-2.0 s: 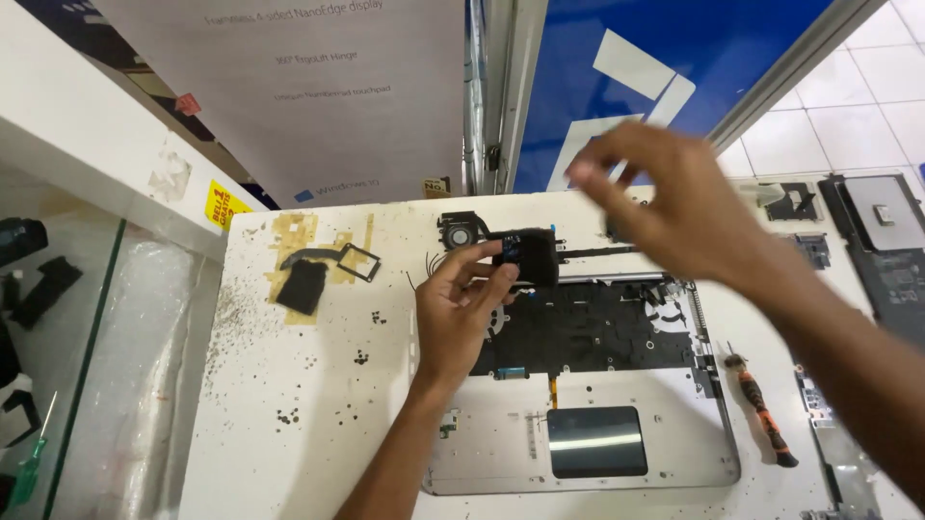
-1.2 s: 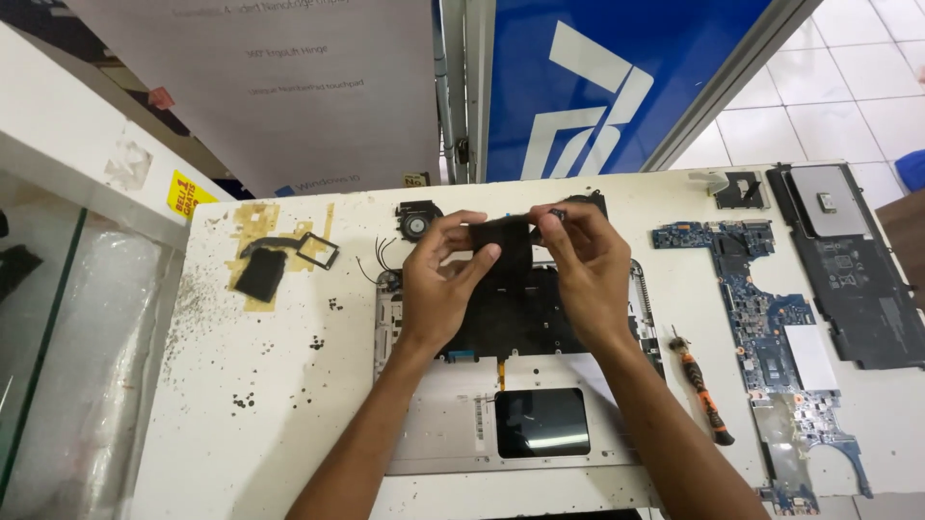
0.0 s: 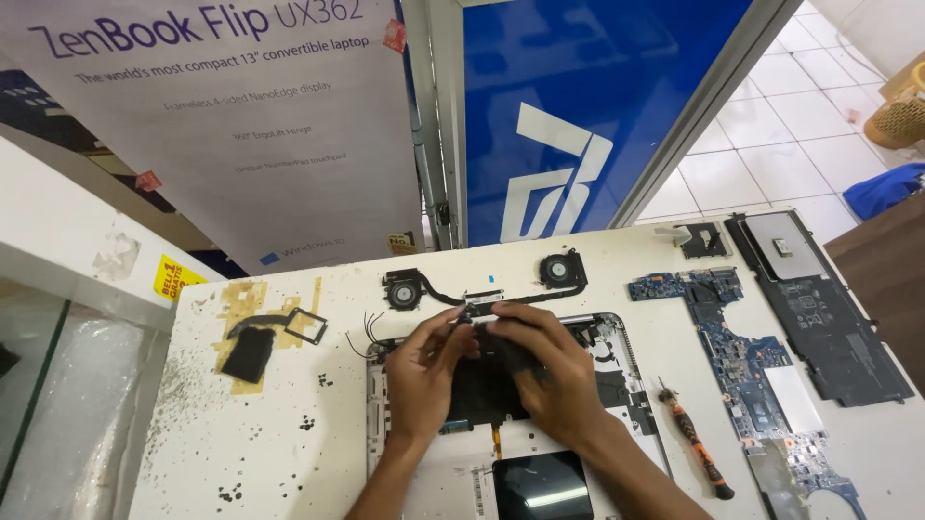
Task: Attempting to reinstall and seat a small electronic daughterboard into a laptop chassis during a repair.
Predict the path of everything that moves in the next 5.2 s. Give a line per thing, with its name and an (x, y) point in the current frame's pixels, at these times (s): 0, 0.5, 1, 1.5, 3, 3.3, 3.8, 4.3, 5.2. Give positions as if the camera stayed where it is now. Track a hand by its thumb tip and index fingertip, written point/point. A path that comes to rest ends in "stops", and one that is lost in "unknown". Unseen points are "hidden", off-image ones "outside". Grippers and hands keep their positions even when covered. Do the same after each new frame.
small blue daughterboard: (474, 316) (489, 321) hidden hidden (477, 364) (478, 372) (474, 363) (476, 372) (469, 365)
black foam pad: (506, 348) (514, 341) (498, 349) (475, 359) (514, 364) (519, 370) (528, 369) (517, 380) (540, 371)
left hand: (464, 334)/(460, 312) (485, 344)/(486, 314) (482, 364)/(474, 315) (452, 362)/(432, 308) (496, 391)/(478, 334) (490, 386)/(484, 350) (479, 388)/(474, 357) (483, 393)/(478, 361) (477, 390)/(469, 364)
right hand: (507, 344)/(500, 317) (520, 354)/(488, 329) (494, 357)/(471, 345) (469, 365)/(447, 364) (510, 365)/(492, 351) (514, 367)/(495, 350) (514, 376)/(496, 364) (512, 377)/(498, 367) (531, 374)/(514, 366)

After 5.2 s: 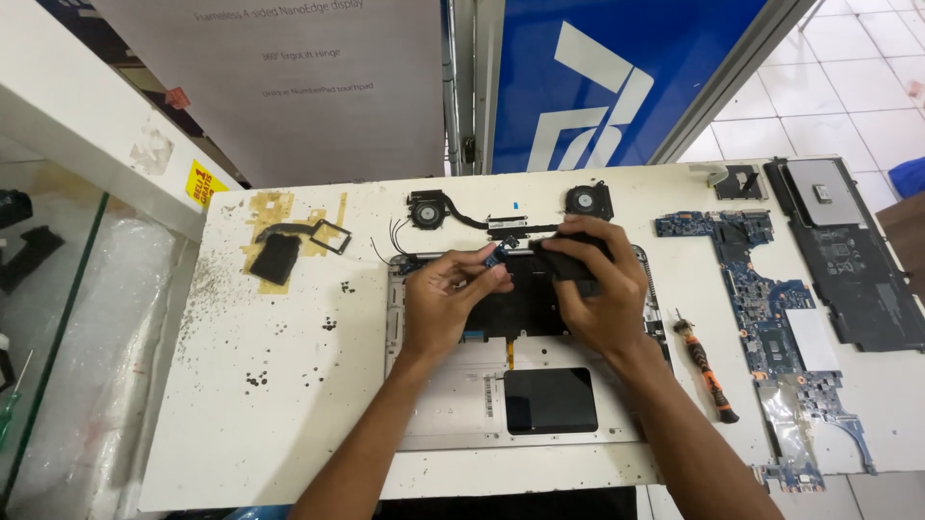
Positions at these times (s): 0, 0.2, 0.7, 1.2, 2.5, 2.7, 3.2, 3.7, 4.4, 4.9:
small blue daughterboard: (500, 253) (505, 264) (508, 272) (500, 269) (510, 281) (510, 279) (510, 274) (508, 276) (516, 279) (505, 274)
black foam pad: (569, 260) (547, 277) (557, 276) (541, 285) (536, 278) (537, 281) (553, 265) (540, 277) (547, 277) (531, 273)
left hand: (506, 276)/(500, 253) (514, 284)/(502, 255) (521, 298)/(509, 246) (529, 304)/(517, 257) (526, 302)/(514, 254) (529, 299)/(515, 252) (525, 297)/(510, 250) stops
right hand: (560, 264)/(545, 252) (535, 277)/(516, 265) (546, 270)/(530, 263) (536, 281)/(522, 269) (539, 274)/(526, 265) (542, 275)/(531, 265) (547, 263)/(536, 256) (543, 264)/(531, 257) (543, 269)/(540, 263) (531, 270)/(523, 261)

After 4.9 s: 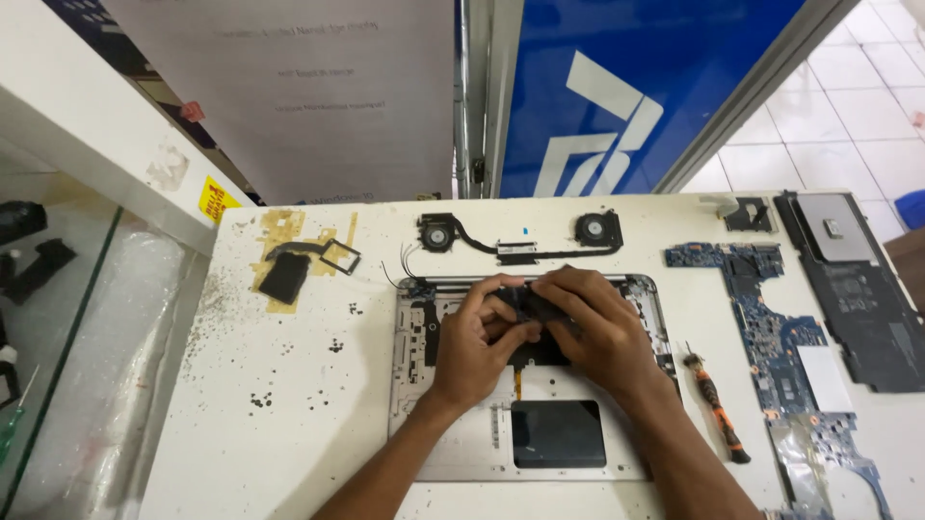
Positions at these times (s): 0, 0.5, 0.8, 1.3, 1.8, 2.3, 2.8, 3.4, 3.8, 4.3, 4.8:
black foam pad: (546, 306) (560, 304) (562, 302) (580, 299) (557, 312) (568, 307) (550, 308) (577, 312) (576, 310) (548, 313) (567, 309)
right hand: (546, 303)/(539, 294) (561, 297)/(546, 289) (555, 297)/(547, 291) (571, 290)/(568, 283) (552, 307)/(548, 296) (554, 301)/(550, 292) (553, 302)/(541, 297) (558, 301)/(550, 298) (564, 297)/(555, 295) (547, 307)/(541, 304) (559, 305)/(547, 299)

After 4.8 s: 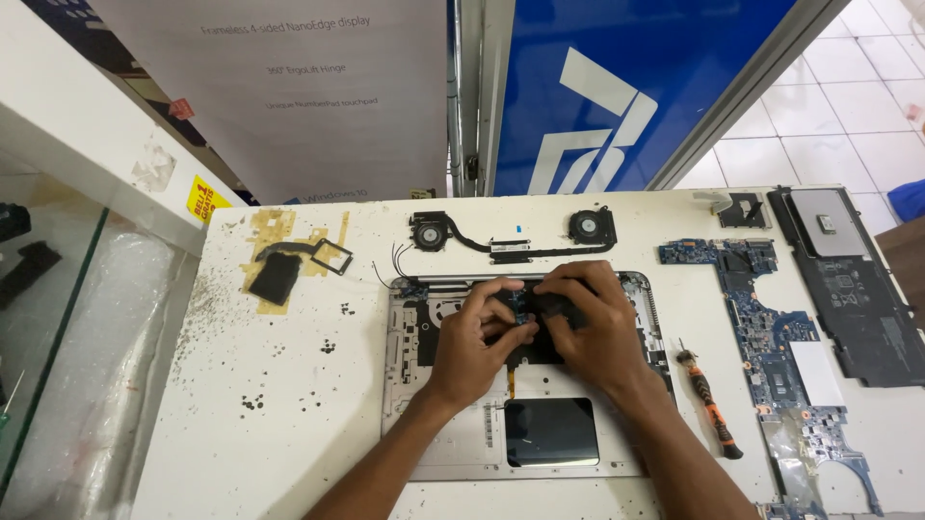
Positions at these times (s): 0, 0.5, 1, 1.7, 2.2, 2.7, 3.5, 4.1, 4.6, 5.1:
black foam pad: (556, 308) (569, 308) (543, 310) (548, 319) (546, 310) (562, 311) (561, 313) (544, 319) (534, 318) (538, 314)
left hand: (529, 330)/(519, 281) (529, 328)/(517, 283) (534, 330)/(520, 281) (533, 330)/(520, 282) (533, 329)/(517, 281) (529, 327)/(517, 280) (521, 322)/(508, 278) (518, 324)/(514, 276) (508, 320)/(510, 269) (511, 317)/(504, 269)
right hand: (549, 303)/(536, 298) (557, 297)/(545, 293) (544, 305)/(531, 301) (542, 305)/(538, 300) (540, 304)/(534, 298) (541, 304)/(542, 302) (540, 305)/(543, 306) (525, 318)/(525, 314) (533, 318)/(517, 315) (539, 307)/(518, 310)

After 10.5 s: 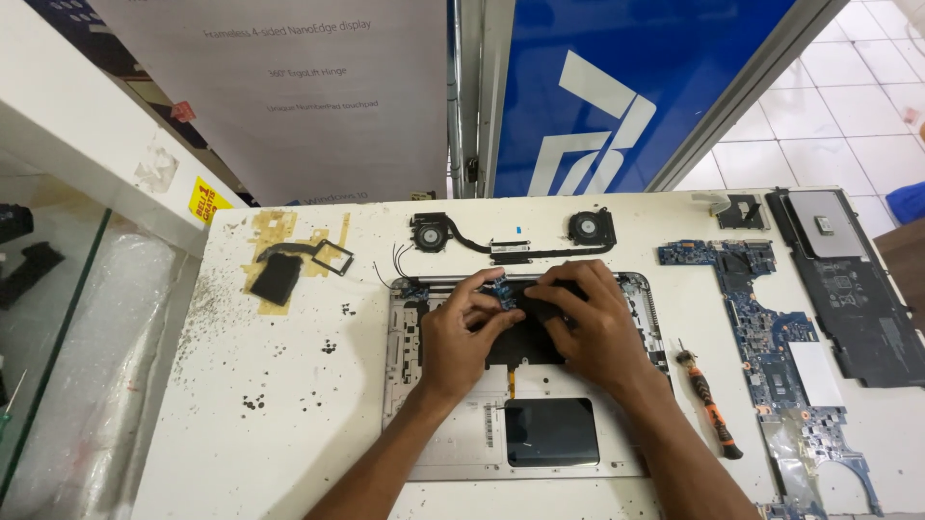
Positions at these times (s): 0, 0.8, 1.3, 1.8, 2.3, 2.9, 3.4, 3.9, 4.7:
black foam pad: (549, 302) (555, 305) (532, 310) (541, 311) (551, 311) (535, 314) (533, 318) (541, 311) (534, 316)
right hand: (544, 306)/(529, 300) (539, 304)/(530, 297) (530, 309)/(523, 307) (534, 308)/(526, 308) (537, 307)/(532, 301) (535, 316)/(513, 309) (530, 315)/(509, 317) (544, 304)/(524, 304) (536, 308)/(514, 311)

